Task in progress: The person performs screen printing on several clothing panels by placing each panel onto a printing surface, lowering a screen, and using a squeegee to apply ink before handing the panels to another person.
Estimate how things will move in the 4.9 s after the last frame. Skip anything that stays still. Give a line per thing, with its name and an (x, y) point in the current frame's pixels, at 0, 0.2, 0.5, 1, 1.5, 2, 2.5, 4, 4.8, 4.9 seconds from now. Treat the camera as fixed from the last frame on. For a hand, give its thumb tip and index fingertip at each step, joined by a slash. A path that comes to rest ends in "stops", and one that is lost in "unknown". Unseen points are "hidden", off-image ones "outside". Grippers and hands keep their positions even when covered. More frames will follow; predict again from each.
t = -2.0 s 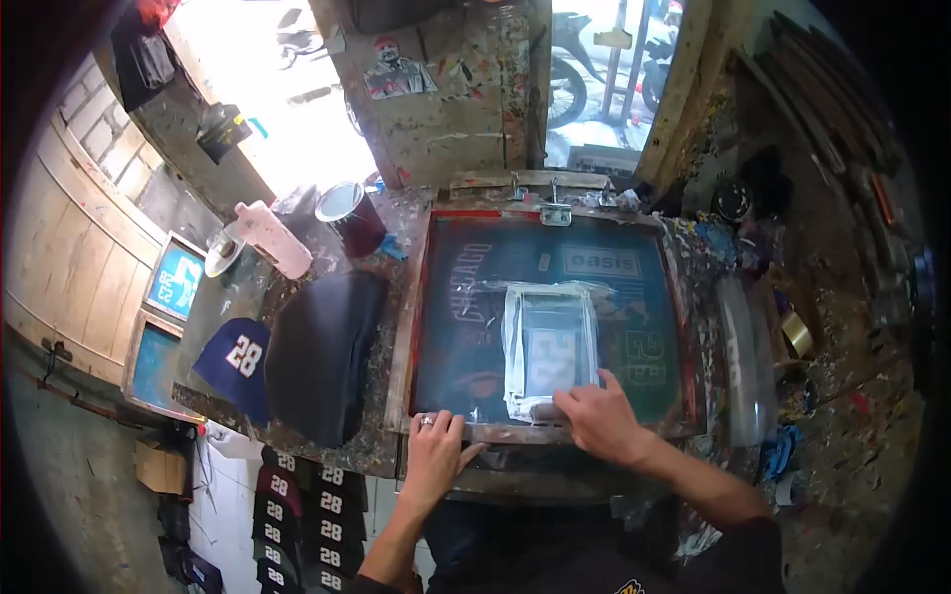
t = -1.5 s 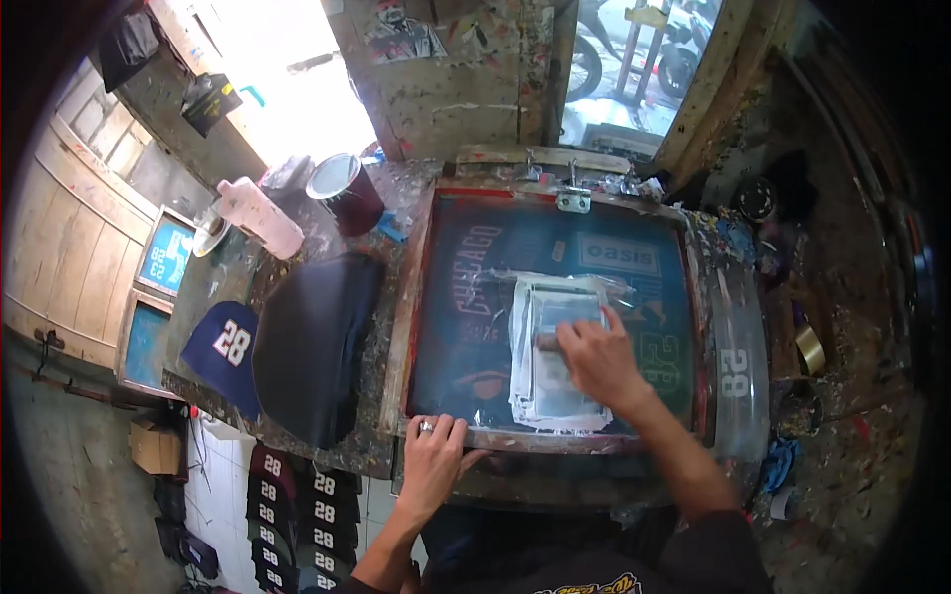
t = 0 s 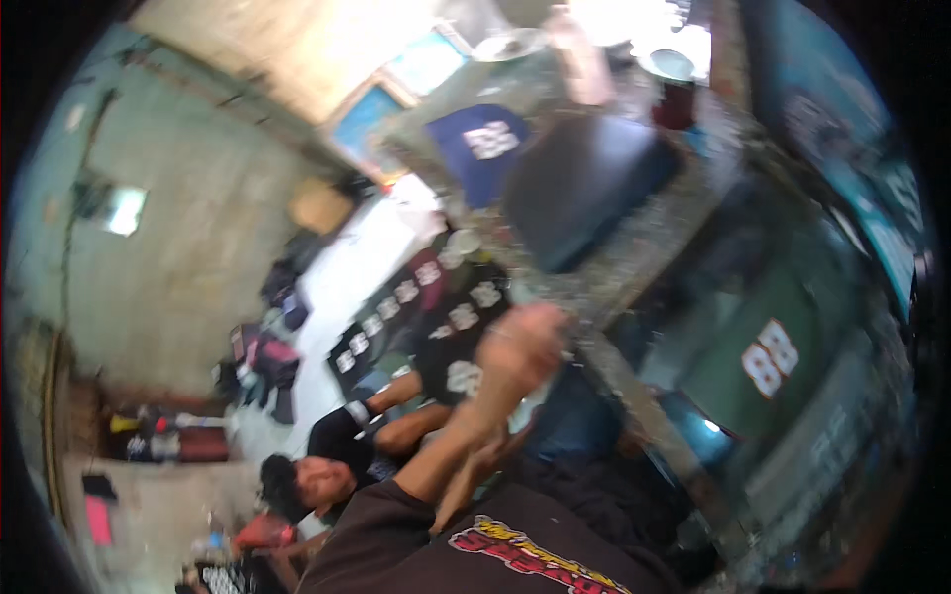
wooden screen printing frame with blue mesh: hidden (863, 157) (880, 163) (885, 168) (881, 163) (879, 159) (803, 316) (773, 318) (861, 179) (854, 150)
translucent film sheet with number 28: (825, 445) (810, 377) (780, 371) (765, 365) (765, 365) (778, 363) (840, 483) stops
green fabric panel with number 28: (770, 356) (770, 356) (796, 353) (781, 344) (772, 339) (785, 347) stops
black fabric panel with number 28: (458, 371) (510, 410) (510, 410) (510, 410) hidden hidden hidden hidden hidden hidden
left hand: (554, 349)/(557, 318) (739, 518)/(772, 492) (679, 397)/(704, 370) (670, 399)/(700, 354) (671, 393)/(700, 349) (751, 467)/(778, 433) (663, 366)/(672, 330) (647, 382)/(651, 351) (733, 320)/(722, 282) (683, 356)/(677, 329)

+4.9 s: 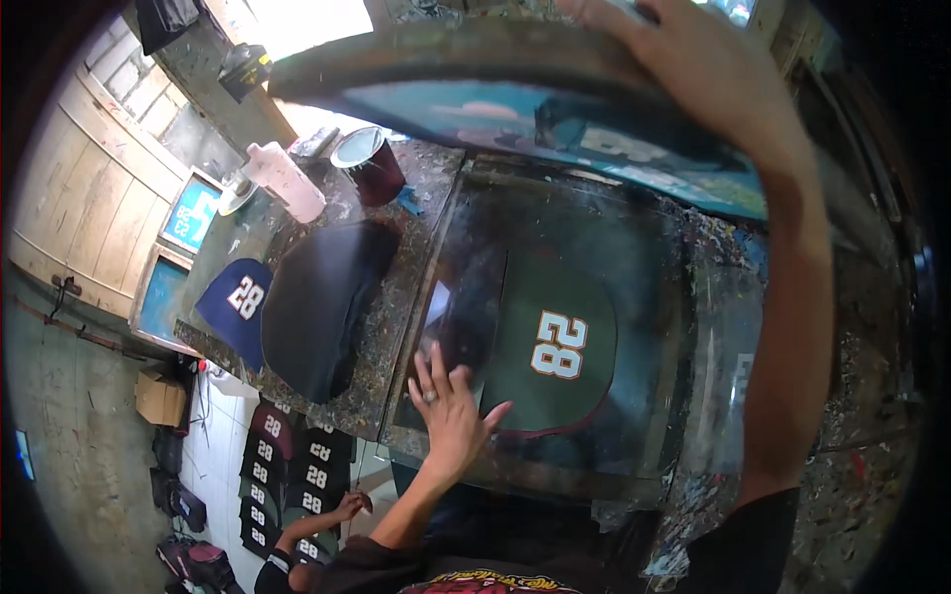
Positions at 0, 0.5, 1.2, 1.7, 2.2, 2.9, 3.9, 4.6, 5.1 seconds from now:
wooden screen printing frame with blue mesh: (550, 119) (571, 113) (599, 107) (589, 104) (588, 143) (583, 220) (557, 302) (555, 259) (557, 173)
small wooden squeegee: hidden hidden hidden hidden hidden hidden (547, 369) (615, 275) hidden
translucent film sheet with number 28: (733, 371) (733, 371) (582, 349) (741, 387) (741, 387) (741, 387) (741, 387) (741, 387) (681, 359)
green fabric panel with number 28: (556, 345) (327, 498) (327, 438) stops
maroon fabric panel with number 28: hidden (560, 347) (557, 344) (553, 349) (553, 348) (550, 358) (550, 358) (550, 358) (404, 451)
left hand: (485, 393)/(463, 377) (280, 505)/(268, 495) (508, 426)/(514, 389) (501, 425)/(508, 377) (498, 422)/(506, 373) (450, 269)/(425, 214) (465, 429)/(452, 403) (475, 300)/(422, 273) (315, 469)/(305, 455)

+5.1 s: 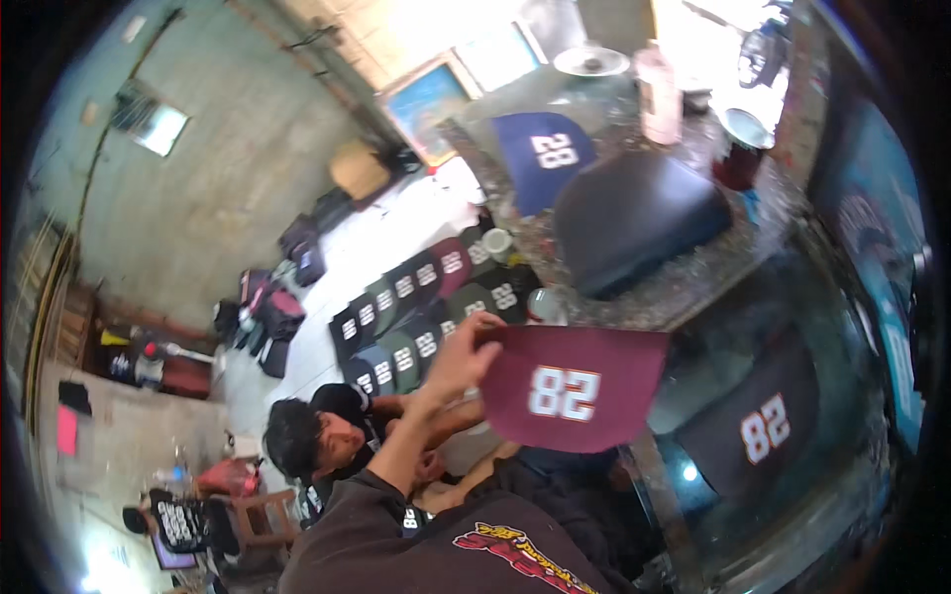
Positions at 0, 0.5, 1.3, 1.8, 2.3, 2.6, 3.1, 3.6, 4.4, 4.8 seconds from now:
wooden screen printing frame with blue mesh: (863, 296) (882, 242) (897, 259) (896, 261) (890, 247) (890, 283) (780, 376) (780, 376) (841, 370) (869, 305)
small wooden squeegee: hidden hidden hidden hidden hidden hidden (719, 448) (765, 401) (871, 389) hidden
translucent film sheet with number 28: (805, 509) (793, 449) (759, 435) (759, 435) (773, 436) (865, 528) stops
maroon fabric panel with number 28: (568, 389) (466, 338) stops
dark gray fabric panel with number 28: (758, 426) (758, 426) (790, 415) (785, 412) (777, 416) (777, 416) (777, 416) (777, 416) (777, 416) (612, 405)
left hand: (494, 345)/(496, 326) (696, 567)/(741, 544) (666, 439)/(704, 410) (665, 437)/(705, 409) (677, 447)/(715, 416) (828, 461)/(871, 409) (650, 421)/(660, 395) (646, 430)/(659, 400) (777, 377)/(782, 309) (539, 365)/(536, 346)

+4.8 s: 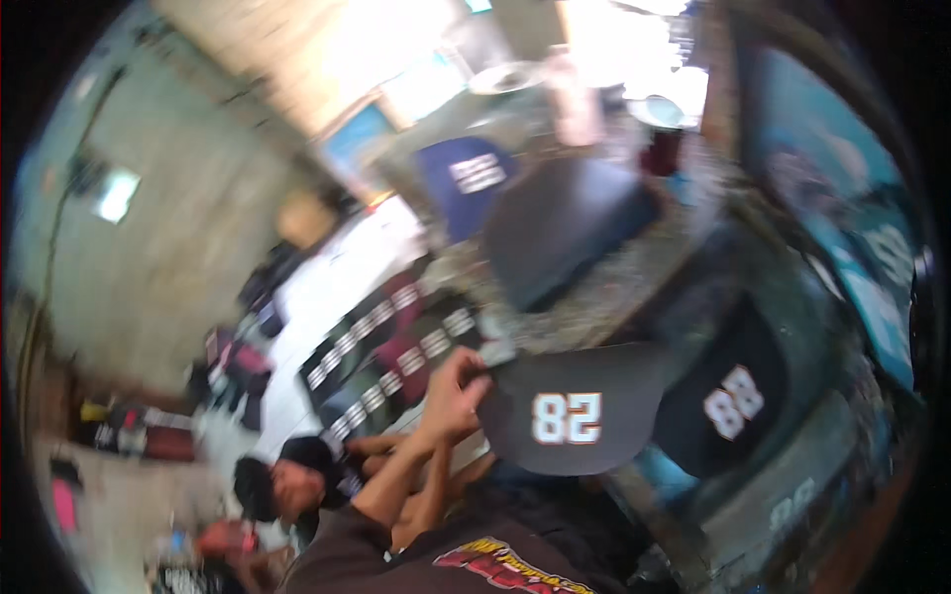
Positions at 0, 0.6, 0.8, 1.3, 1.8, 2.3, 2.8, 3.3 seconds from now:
wooden screen printing frame with blue mesh: (823, 261) (832, 191) (855, 219) (848, 208) (845, 206) (842, 202) (765, 368) (746, 354)
small wooden squeegee: hidden hidden hidden hidden hidden hidden (718, 406) (737, 375)
translucent film sheet with number 28: (788, 505) (756, 383) (740, 414) (728, 412) (728, 412) (743, 406) (794, 542) (794, 542)
dark gray fabric panel with number 28: (568, 413) (404, 390) stops
black fabric panel with number 28: (728, 398) (728, 398) (776, 398) (744, 391) (731, 393) (716, 389) hidden hidden
left hand: (487, 387)/(480, 369) (690, 525)/(714, 496) (652, 454)/(677, 432) (633, 445)/(664, 402) (634, 442)/(665, 399) (697, 503)/(730, 470) (628, 399)/(631, 366) (616, 423)/(614, 392)

